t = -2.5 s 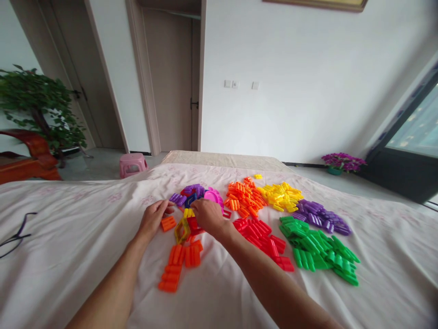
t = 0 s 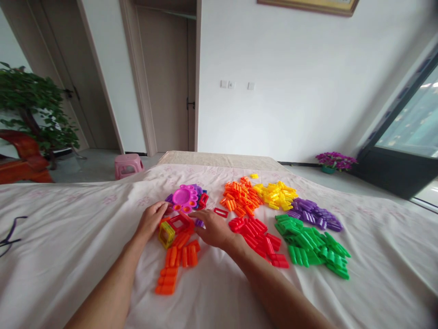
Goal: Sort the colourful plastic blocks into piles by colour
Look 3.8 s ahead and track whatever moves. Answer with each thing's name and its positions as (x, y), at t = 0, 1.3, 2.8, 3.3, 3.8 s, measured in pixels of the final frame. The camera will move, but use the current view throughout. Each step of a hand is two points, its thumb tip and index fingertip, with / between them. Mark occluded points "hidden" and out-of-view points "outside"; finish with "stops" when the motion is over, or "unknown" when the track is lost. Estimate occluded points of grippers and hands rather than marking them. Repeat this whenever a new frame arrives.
orange ridged block: (189, 256) (189, 256) (194, 253) (209, 227) hidden
right hand: (198, 229)/(189, 217) (233, 197)/(231, 191) (201, 248)/(201, 235) (212, 235)/(209, 223) (226, 210)/(222, 204)

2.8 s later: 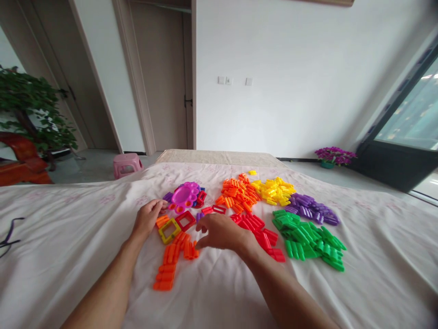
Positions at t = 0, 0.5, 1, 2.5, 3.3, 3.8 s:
orange ridged block: (191, 249) (205, 224) hidden hidden hidden hidden
orange ridged block: (179, 239) (179, 239) (179, 239) (179, 239) (188, 234) (237, 188)
small red block: (207, 210) (207, 210) (207, 210) (248, 202) hidden hidden
right hand: (198, 245)/(198, 232) (209, 231)/(206, 221) (222, 207)/(218, 201) (247, 207)/(243, 202) (193, 242)/(189, 227) (236, 193)/(236, 182)

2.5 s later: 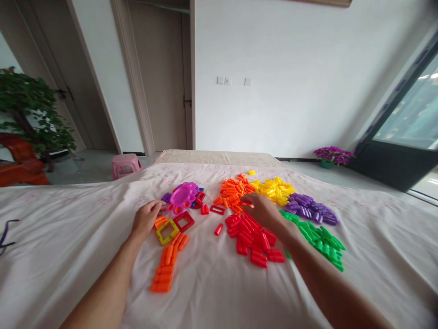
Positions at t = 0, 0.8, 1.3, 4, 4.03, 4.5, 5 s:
orange ridged block: (160, 221) (160, 221) (160, 221) hidden hidden (184, 214) (193, 214)
orange ridged block: (181, 241) (187, 235) (236, 188) hidden hidden hidden hidden
right hand: (246, 208)/(242, 203) (192, 243)/(188, 228) (235, 193)/(235, 183) (231, 195)/(230, 185) (230, 196)/(227, 187) (194, 218)/(192, 208) (196, 221)/(192, 213)

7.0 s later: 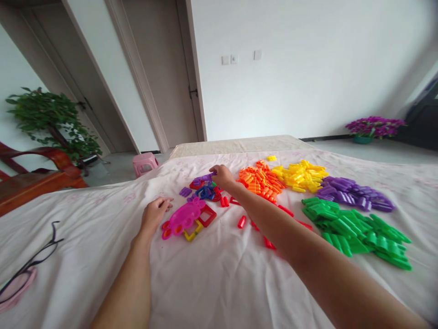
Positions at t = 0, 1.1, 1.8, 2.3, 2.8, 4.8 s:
pink paw-shaped plastic tray: (183, 218) (183, 218) (183, 218) (183, 218) (181, 229) (187, 239)
left hand: (170, 200)/(172, 200) (171, 202)/(174, 201) (172, 202)/(174, 201) (181, 201)/(184, 201) (174, 196)/(180, 200) (188, 189)/(188, 185)
right hand: (215, 177)/(211, 171) (233, 177)/(227, 175) (214, 186)/(212, 180) (316, 172)/(309, 166) (204, 193)/(198, 187) (221, 245)/(213, 241)

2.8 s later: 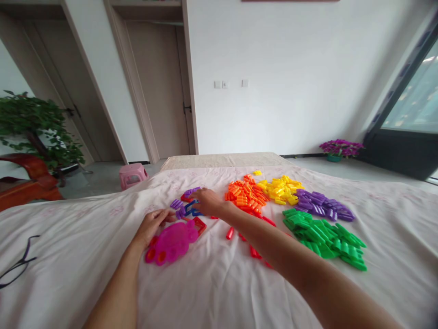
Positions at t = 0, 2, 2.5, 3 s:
pink paw-shaped plastic tray: (171, 242) (177, 251) stops
blue square frame: (192, 209) (192, 209) (192, 209) (201, 215)
left hand: (166, 209)/(171, 213) (179, 202)/(179, 197) (205, 196)/(206, 193) (197, 204)/(204, 201)
right hand: (195, 206)/(189, 200) (210, 256)/(202, 253) stops

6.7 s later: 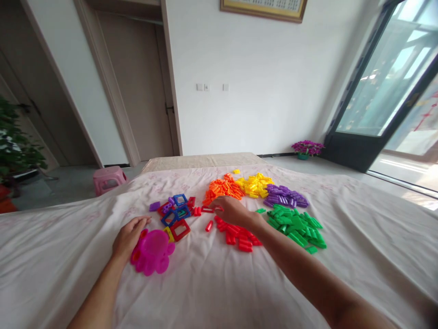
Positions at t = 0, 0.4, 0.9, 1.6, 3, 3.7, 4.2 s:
pink paw-shaped plastic tray: (153, 251) (153, 254) (151, 261) stops
purple ridged block: hidden hidden (170, 200) (170, 200) (170, 200) (168, 199) (172, 183)
right hand: (219, 210)/(210, 209) (170, 207)/(169, 203) (173, 203)/(172, 197) (258, 188)/(255, 181) (240, 185)/(235, 181) (171, 201)/(168, 197) (170, 188)/(172, 188)

